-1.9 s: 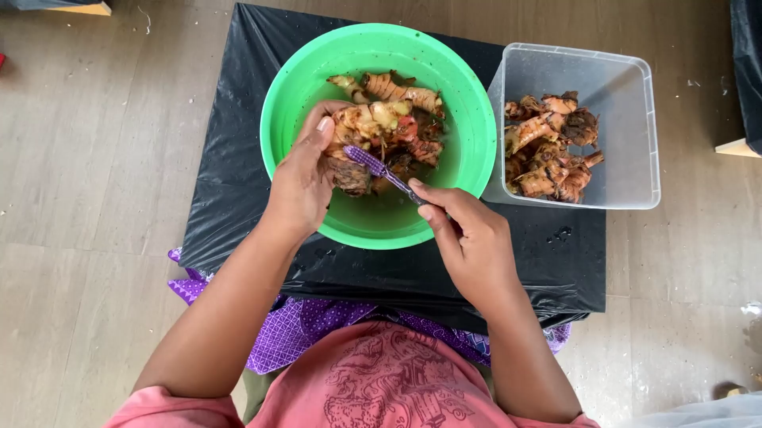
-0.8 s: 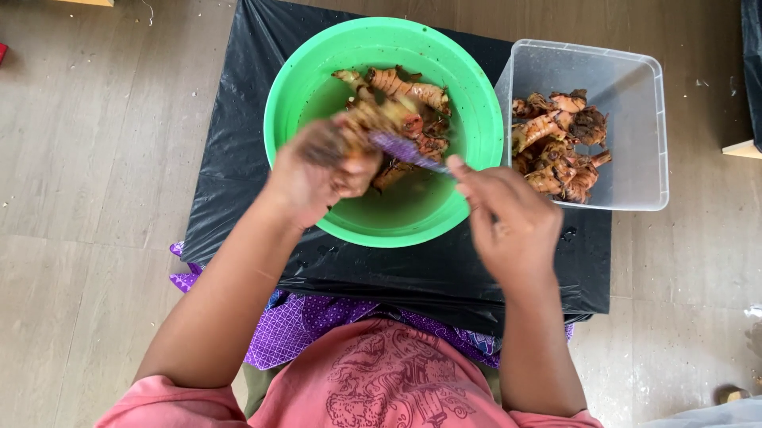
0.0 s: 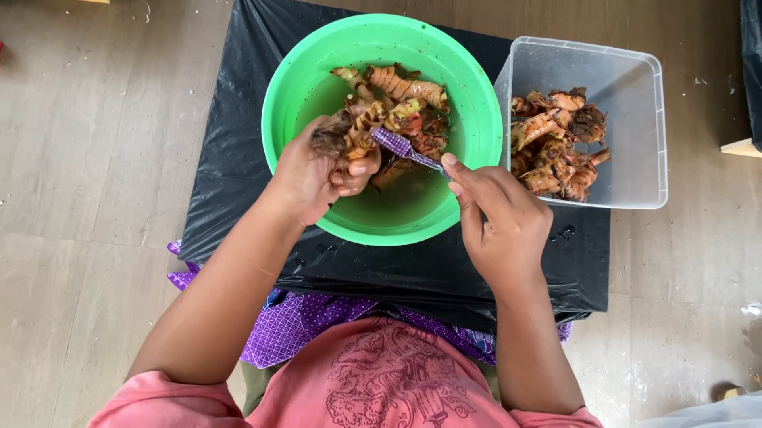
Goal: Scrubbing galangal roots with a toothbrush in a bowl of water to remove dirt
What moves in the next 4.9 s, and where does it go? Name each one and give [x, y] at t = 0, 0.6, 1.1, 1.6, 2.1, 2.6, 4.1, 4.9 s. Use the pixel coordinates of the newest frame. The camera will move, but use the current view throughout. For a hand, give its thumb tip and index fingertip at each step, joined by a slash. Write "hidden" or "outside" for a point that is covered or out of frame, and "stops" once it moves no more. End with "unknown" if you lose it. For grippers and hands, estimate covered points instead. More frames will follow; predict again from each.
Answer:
purple toothbrush: [429, 163] [428, 168] [435, 164] [471, 125] [439, 157] [484, 132] [477, 157] [506, 151]
knobby galangal root with dark stump: [357, 128] [359, 128] [372, 143] [368, 145] [383, 147] [387, 140] [402, 169] [397, 140]
left hand: [339, 114]/[378, 113] [343, 113]/[375, 140] [352, 107]/[396, 143] [354, 111]/[400, 133] [379, 153]/[395, 113] [393, 154]/[396, 109] [410, 199]/[403, 152] [397, 162]/[406, 118]
right hand: [456, 177]/[444, 160] [449, 183]/[437, 169] [459, 179]/[450, 161] [493, 151]/[488, 135] [461, 178]/[451, 159] [499, 157]/[497, 137] [494, 181]/[491, 160] [523, 178]/[520, 155]

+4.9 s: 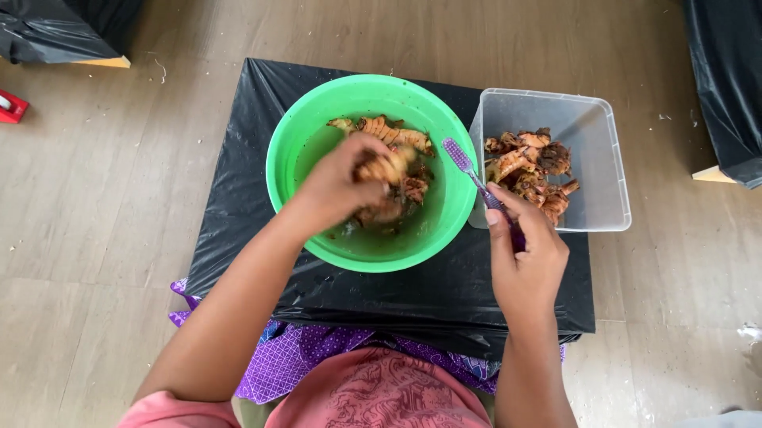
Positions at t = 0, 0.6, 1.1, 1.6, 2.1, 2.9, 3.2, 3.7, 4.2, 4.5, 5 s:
purple toothbrush: [480, 185] [417, 206] [425, 197] [419, 210] [420, 195] [427, 213] [417, 225] [415, 227] [408, 201] [427, 212] [434, 192]
knobby galangal root with dark stump: [385, 178] [373, 169] [380, 176] [369, 177] [383, 185] [385, 192] [365, 181] [370, 178] [385, 184] [377, 174] [391, 186]
left hand: [385, 198]/[392, 159] [350, 166]/[361, 144] [398, 195]/[376, 152] [391, 196]/[359, 164] [402, 209]/[376, 182] [394, 224]/[383, 183] [371, 211]/[350, 171] [369, 209]/[356, 167] [393, 209]/[372, 174] [386, 190]/[362, 162] [408, 205]/[386, 177]
right hand: [496, 209]/[492, 189] [434, 225]/[430, 209] [438, 217]/[435, 199] [431, 231]/[428, 214] [434, 214]/[431, 196] [446, 249]/[447, 227] [437, 267]/[434, 243] [437, 269]/[433, 244] [425, 233]/[417, 209] [445, 241]/[441, 221] [451, 216]/[446, 194]

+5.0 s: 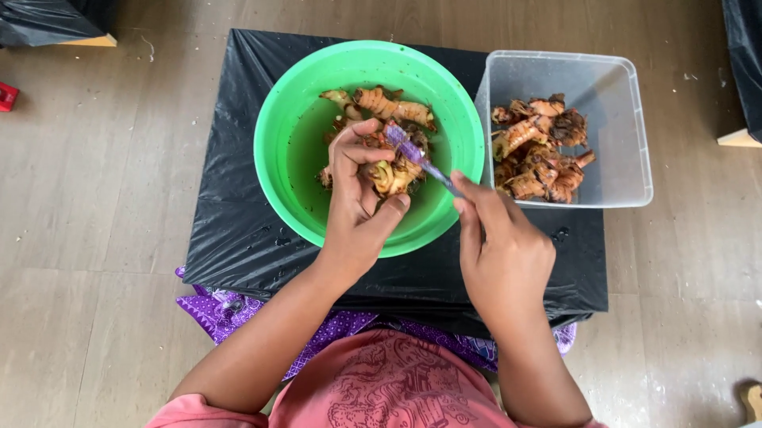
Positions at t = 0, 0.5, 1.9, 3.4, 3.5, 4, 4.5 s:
purple toothbrush: [437, 175] [450, 172] [430, 185] [408, 194] [412, 201] [399, 210] [424, 198]
knobby galangal root with dark stump: [391, 170] [376, 172] [372, 172] [379, 184] [371, 183] [376, 177] [385, 192]
left hand: [409, 190]/[384, 160] [362, 177]/[364, 137] [348, 147]/[373, 152] [348, 124]/[411, 150] [337, 125]/[407, 143] [362, 137]/[402, 145] [351, 136]/[410, 155]
right hand: [456, 200]/[450, 176] [471, 201]/[463, 183] [461, 201]/[449, 184] [432, 218]/[420, 197] [435, 227]/[423, 205] [418, 227]/[411, 213] [447, 220]/[439, 202]

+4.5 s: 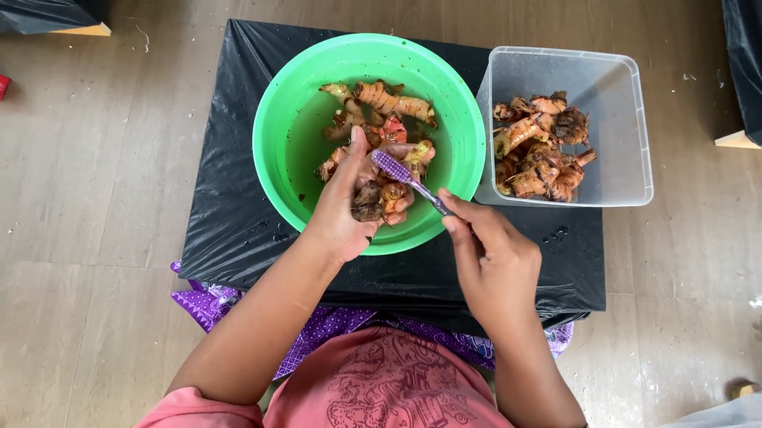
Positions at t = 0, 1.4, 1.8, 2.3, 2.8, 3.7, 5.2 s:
purple toothbrush: [426, 194] [393, 227] [402, 208] [438, 206] [419, 197] [416, 174] [443, 174]
knobby galangal root with dark stump: [387, 188] [340, 175] [346, 170] [352, 171] [351, 174] [376, 178] [370, 162]
left hand: [352, 130]/[412, 150] [321, 137]/[350, 134] [320, 128]/[366, 133] [335, 127]/[374, 129] [331, 123]/[373, 126] [354, 151]/[380, 152] [385, 181]/[371, 113]
right hand: [449, 217]/[442, 198] [418, 256]/[415, 243] [437, 222]/[429, 217] [465, 220]/[460, 212] [444, 224]/[438, 210] [440, 189]/[437, 179] [462, 199]/[462, 188]

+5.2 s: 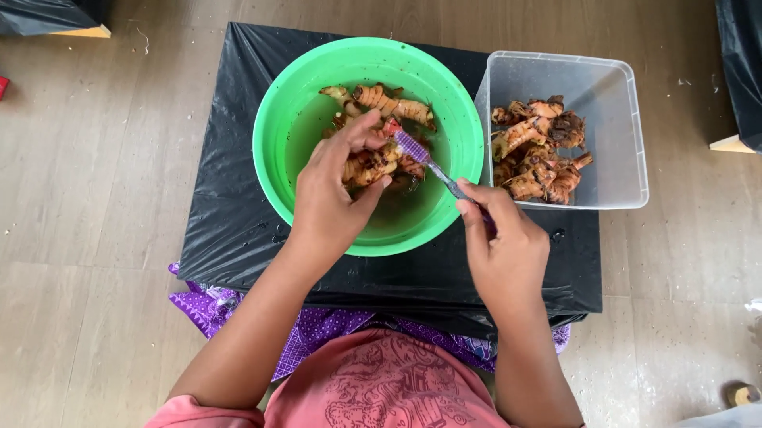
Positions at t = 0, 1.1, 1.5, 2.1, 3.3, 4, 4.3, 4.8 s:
purple toothbrush: [443, 176] [450, 178] [431, 185] [429, 186] [406, 188] stops
knobby galangal root with dark stump: [371, 163] [379, 180] [370, 180] [365, 169] [340, 139] [364, 163] [368, 165] [377, 170]
left hand: [386, 182]/[373, 115] [379, 171]/[391, 149] [362, 159]/[384, 144] [330, 124]/[388, 146] [283, 112]/[352, 99] [316, 119]/[389, 143] [328, 115]/[396, 131] [334, 117]/[399, 152]
right hand: [462, 201]/[461, 190] [467, 200]/[463, 186] [446, 209]/[444, 198] [447, 210]/[441, 194] [431, 222]/[419, 207] [434, 217]/[429, 202] [433, 215]/[427, 201] [428, 212]/[422, 199]

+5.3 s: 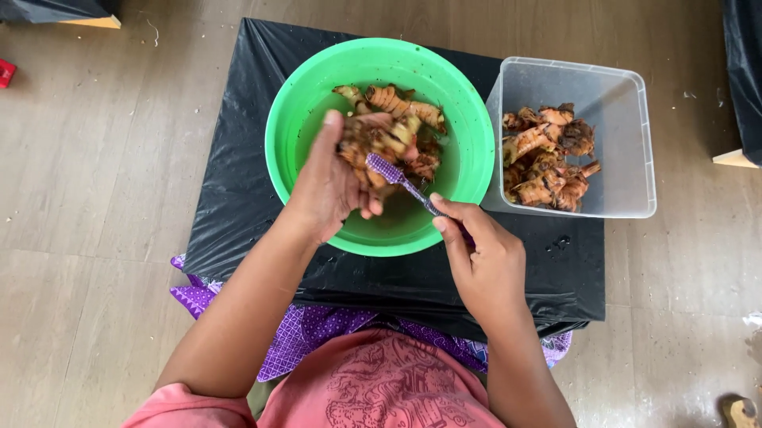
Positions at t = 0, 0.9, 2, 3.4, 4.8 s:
purple toothbrush: [417, 193] [411, 202] [477, 164] [445, 196] [429, 188]
knobby galangal root with dark stump: [374, 146] [366, 151] [387, 157] [399, 204] [382, 147]
left hand: [327, 106]/[392, 116] [348, 129]/[363, 127] [396, 173]/[383, 126] [389, 214]/[393, 191] [390, 183]/[371, 116]
right hand: [439, 217]/[430, 203] [432, 225]/[430, 213] [491, 193]/[492, 181] [464, 198]/[466, 195] [453, 217]/[450, 193]

